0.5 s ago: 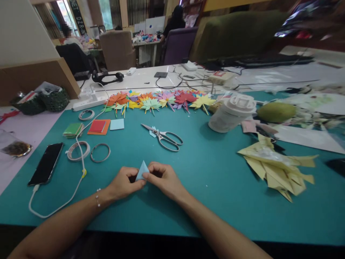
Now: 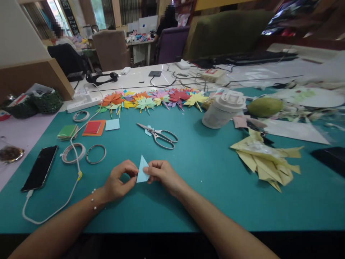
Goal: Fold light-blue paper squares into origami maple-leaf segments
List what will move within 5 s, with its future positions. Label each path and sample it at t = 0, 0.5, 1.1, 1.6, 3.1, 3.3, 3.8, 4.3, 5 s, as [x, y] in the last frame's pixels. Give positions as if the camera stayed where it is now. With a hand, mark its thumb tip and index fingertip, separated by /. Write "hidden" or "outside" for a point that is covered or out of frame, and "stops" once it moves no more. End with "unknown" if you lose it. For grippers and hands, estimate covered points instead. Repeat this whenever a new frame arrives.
light-blue folded origami paper: [142, 171] [143, 172] [143, 170] [141, 169] [138, 166] [138, 166] [137, 165] stops
left hand: [135, 176]/[137, 175] [140, 184]/[142, 184] [141, 181]/[141, 180] [140, 177]/[138, 180] [138, 174]/[135, 176] [138, 174]/[136, 176] [137, 172]/[136, 174] [137, 172]/[136, 175] [137, 171]/[132, 165]
right hand: [140, 168]/[148, 174] [140, 171]/[148, 176] [140, 170]/[149, 176] [139, 171]/[146, 177] [136, 179]/[143, 179] [136, 178]/[143, 179] [135, 179]/[142, 179] [135, 177]/[142, 180] [135, 174]/[141, 178]

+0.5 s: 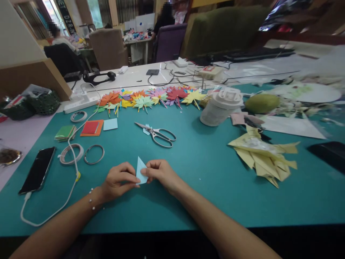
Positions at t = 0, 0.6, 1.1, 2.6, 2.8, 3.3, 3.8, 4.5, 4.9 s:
light-blue folded origami paper: [141, 171] [141, 169] [139, 168] [136, 165] stops
left hand: [138, 183]/[140, 183] [139, 180]/[139, 180] [138, 176]/[136, 179] [136, 173]/[133, 175] [136, 173]/[134, 175] [135, 171]/[134, 174] [136, 171]/[134, 174] [135, 170]/[130, 164] [135, 169]/[129, 159]
right hand: [138, 170]/[146, 175] [138, 169]/[148, 175] [137, 170]/[144, 176] [134, 178]/[142, 178] [135, 178]/[141, 178] [133, 178]/[141, 178] [133, 176]/[141, 179] stops

